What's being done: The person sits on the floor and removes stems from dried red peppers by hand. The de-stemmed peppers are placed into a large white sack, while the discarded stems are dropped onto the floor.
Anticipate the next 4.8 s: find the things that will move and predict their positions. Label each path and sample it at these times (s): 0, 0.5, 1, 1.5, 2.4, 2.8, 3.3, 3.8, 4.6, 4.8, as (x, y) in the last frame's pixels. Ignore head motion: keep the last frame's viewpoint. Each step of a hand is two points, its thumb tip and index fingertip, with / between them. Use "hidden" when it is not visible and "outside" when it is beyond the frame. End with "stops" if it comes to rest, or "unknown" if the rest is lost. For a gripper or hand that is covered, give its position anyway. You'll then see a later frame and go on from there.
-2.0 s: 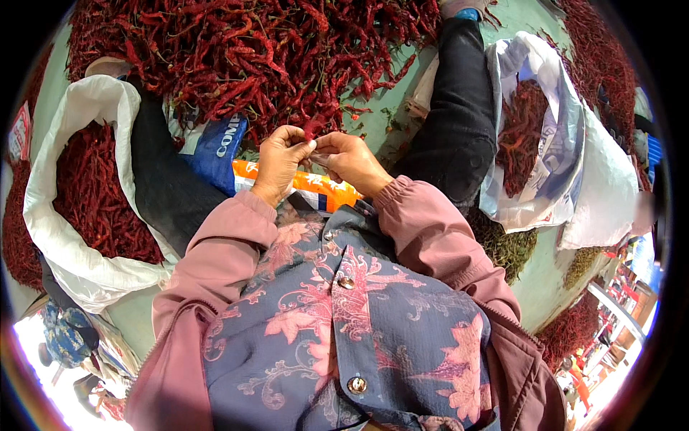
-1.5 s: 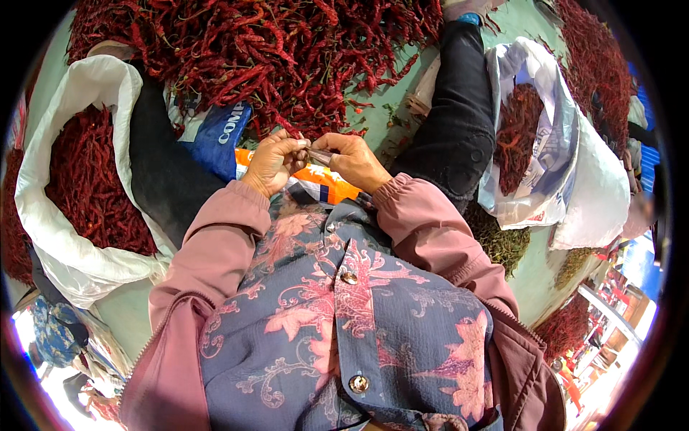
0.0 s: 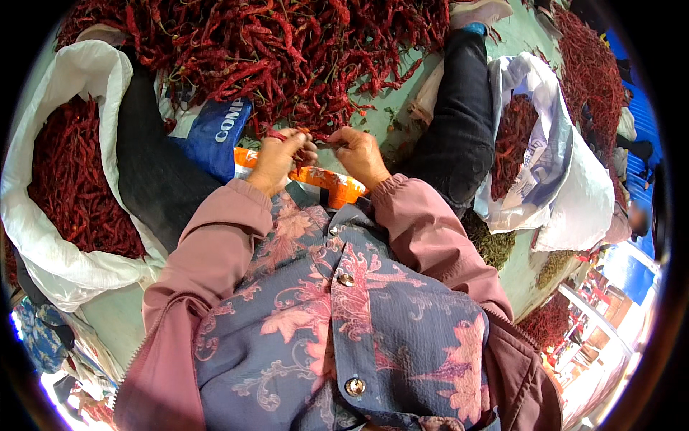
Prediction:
small metal snips: (332, 145) (340, 137) (335, 144) (321, 143) (339, 132) (346, 128) (329, 146) (349, 129) (348, 134) (348, 135)
bunch of dried red peppers: (289, 137) (274, 142) (284, 138) (292, 149) (289, 151) (286, 150) (296, 150) (294, 156) (281, 153) (281, 153)
left hand: (303, 135)/(309, 137) (288, 141)/(292, 141) (300, 136)/(307, 130) (297, 136)/(300, 134) (294, 134)/(299, 134) (302, 143)/(299, 136) (299, 126)/(302, 126) (306, 138)/(308, 145) (285, 135)/(286, 131) (284, 134)/(283, 133)
right hand: (339, 152)/(333, 141) (339, 143)/(338, 133) (330, 139)/(328, 142) (326, 141)/(317, 131) (346, 139)/(345, 127) (342, 135)/(344, 124) (330, 151)/(326, 141) (349, 129)/(346, 125) (350, 156)/(345, 138) (332, 141)/(325, 122)

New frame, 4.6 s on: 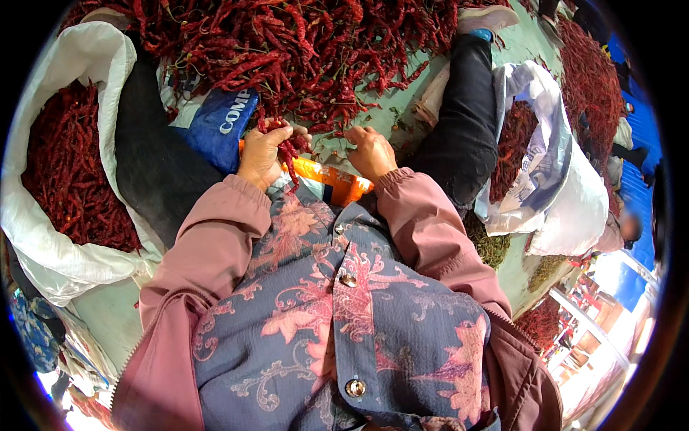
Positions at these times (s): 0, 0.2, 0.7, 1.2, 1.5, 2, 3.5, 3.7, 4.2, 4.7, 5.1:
small metal snips: (355, 130) (354, 131) (354, 134) (331, 149) (342, 134) hidden (343, 127) (341, 128) (336, 131) (341, 123) (339, 131)
bunch of dried red peppers: (286, 147) (286, 146) (296, 150) (305, 152) (311, 158) (312, 173) (317, 151) (310, 151) (307, 146) (306, 138) (314, 149)
left hand: (291, 128)/(292, 124) (290, 127)/(289, 126) (309, 139)/(306, 132) (319, 135)/(320, 130) (329, 148)/(331, 143) (337, 163)/(334, 161) (332, 145)/(329, 145) (329, 138)/(327, 136) (324, 130)/(329, 123) (324, 131)/(322, 121) (333, 143)/(331, 134)
right hand: (355, 153)/(350, 134) (337, 137)/(331, 118) (349, 139)/(347, 131) (332, 150)/(329, 143) (345, 136)/(337, 134) (360, 130)/(362, 122) (349, 127)/(347, 121) (374, 128)/(368, 116) (338, 137)/(327, 120) (346, 124)/(336, 114) (346, 132)/(338, 128)

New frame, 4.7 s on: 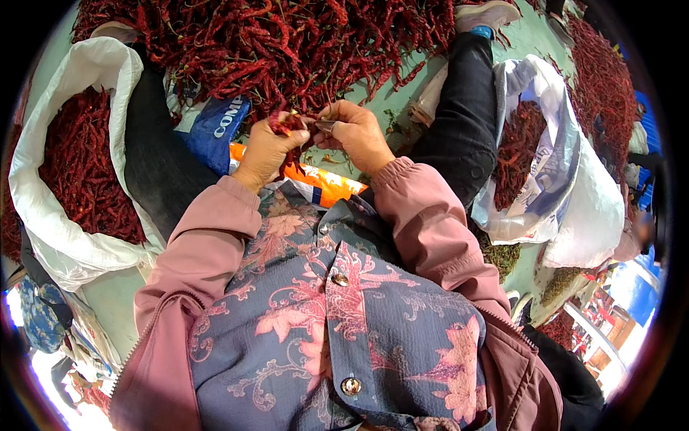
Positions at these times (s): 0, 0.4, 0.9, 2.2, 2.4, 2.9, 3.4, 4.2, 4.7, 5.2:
small metal snips: (325, 126) (326, 134) hidden (330, 139) (328, 142) hidden hidden (324, 137) (315, 142) (318, 148)
bunch of dried red peppers: (291, 141) (299, 152) (296, 152) (304, 146) (307, 155) (293, 141) (298, 139) (289, 146) (277, 150) (273, 153)
left hand: (307, 134)/(306, 125) (318, 146)/(317, 137) (316, 144)/(314, 138) (320, 145)/(317, 135) (321, 147)/(319, 139) (307, 131)/(302, 121) (308, 124)/(304, 116) (307, 137)/(303, 123) (290, 136)/(291, 122) (290, 150)/(292, 137)
right hand: (331, 126)/(321, 117) (333, 135)/(326, 131) (382, 127)/(380, 118) (338, 142)/(325, 137) (333, 143)/(329, 134) (345, 118)/(345, 106) (324, 142)/(322, 130) (321, 135)/(319, 133) (316, 138)/(306, 132) (311, 145)/(307, 148)

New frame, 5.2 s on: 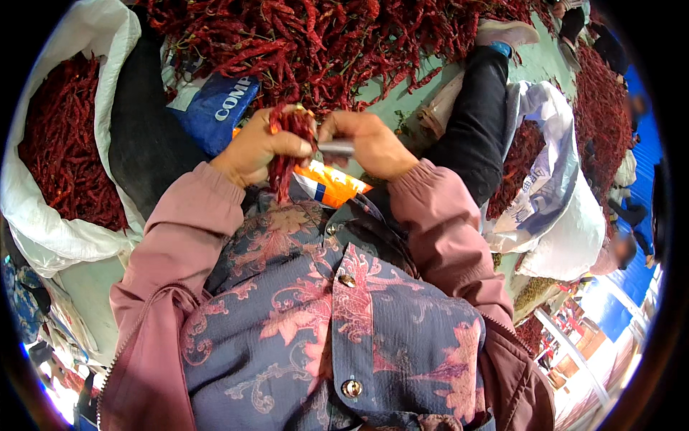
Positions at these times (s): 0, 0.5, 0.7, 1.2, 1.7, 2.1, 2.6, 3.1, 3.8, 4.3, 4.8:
small metal snips: (336, 148) (345, 150) (348, 151) (354, 153) (363, 134) (369, 122) hidden hidden hidden (369, 168) (357, 163)
bunch of dried red peppers: (287, 149) (64, 109) hidden hidden hidden hidden hidden hidden hidden hidden hidden
bunch of dried red peppers: hidden hidden hidden (336, 126) (331, 125) (303, 130) (343, 136) (314, 122) (319, 122) (353, 106) hidden
left hand: (307, 148)/(310, 133) (69, 116)/(61, 89) (50, 154)/(49, 118) (332, 135)/(333, 136) (337, 132)/(343, 128) (316, 125)/(318, 122) (343, 132)/(344, 129) (328, 122)/(333, 116) (329, 123)/(333, 122) (362, 90)/(366, 88) (350, 100)/(353, 97)
right hand: (328, 143)/(323, 146) (373, 137)/(372, 126) (356, 132)/(357, 123) (351, 156)/(346, 155) (370, 142)/(375, 131) (368, 123)/(371, 116) (347, 147)/(342, 142) (382, 114)/(381, 99) (382, 116)/(384, 103) (367, 171)/(367, 166) (359, 167)/(353, 159)

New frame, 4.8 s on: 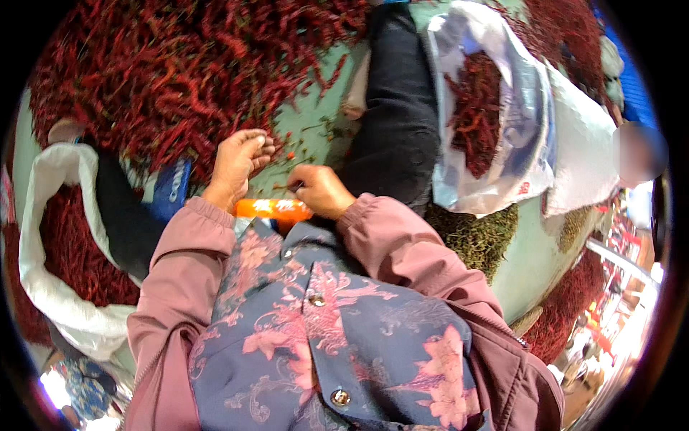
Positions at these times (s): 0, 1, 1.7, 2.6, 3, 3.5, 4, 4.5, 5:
small metal snips: (296, 186) (295, 149) (427, 135) (316, 167) (282, 179) (268, 161) (258, 173) (249, 186) (256, 180)
bunch of dried red peppers: hidden hidden hidden (255, 158) (251, 166) (257, 172) (261, 179) (228, 167) (233, 165)
left hand: (260, 137)/(265, 132) (250, 175)/(248, 168) (259, 169)/(255, 161) (261, 161)/(263, 159) (258, 163)/(261, 163) (263, 177)/(265, 178) (265, 179)/(265, 181) (231, 163)/(231, 154) (236, 163)/(237, 159)
right hand: (298, 190)/(291, 184) (292, 153)/(290, 144) (429, 134)/(421, 118) (286, 160)/(291, 158) (282, 179)/(283, 173) (273, 160)/(268, 161) (299, 149)/(299, 145) (244, 186)/(250, 187) (259, 182)/(254, 182)

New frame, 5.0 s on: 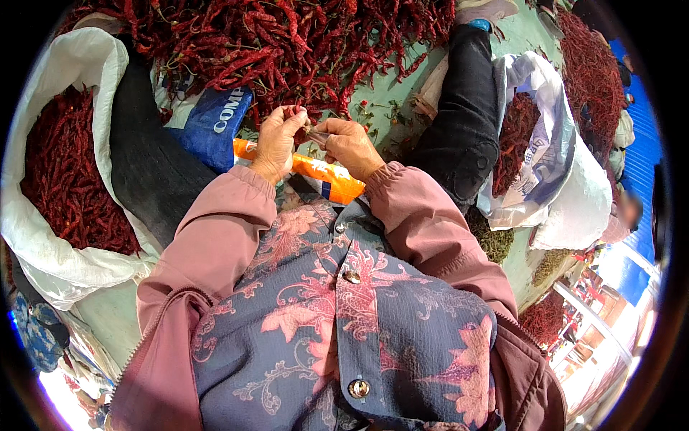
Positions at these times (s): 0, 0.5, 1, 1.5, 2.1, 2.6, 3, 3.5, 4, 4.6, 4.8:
small metal snips: (319, 138) (324, 140) (328, 142) (333, 144) (326, 138) (320, 133) (338, 130) (334, 136) (330, 138) (324, 140) (323, 142)
bunch of dried red peppers: (297, 115) (323, 119) (297, 124) (308, 119) (291, 115) (303, 115) (310, 136) (312, 157) (293, 128) stops
left hand: (302, 113)/(303, 110) (328, 120)/(327, 117) (310, 125)/(306, 122) (314, 116)/(312, 115) (305, 118)/(301, 112) (314, 119)/(314, 118) (321, 140)/(322, 144) (325, 143)/(330, 148) (311, 123)/(306, 121) (307, 120)/(305, 120) (305, 119)/(302, 118)
right hand: (323, 140)/(314, 139) (365, 140)/(366, 133) (345, 123)/(351, 116) (333, 148)/(330, 143) (350, 123)/(350, 107) (323, 135)/(327, 125) (335, 127)/(331, 126) (335, 139)/(334, 135) (356, 115)/(355, 109) (327, 145)/(324, 129) (323, 147)/(320, 133)

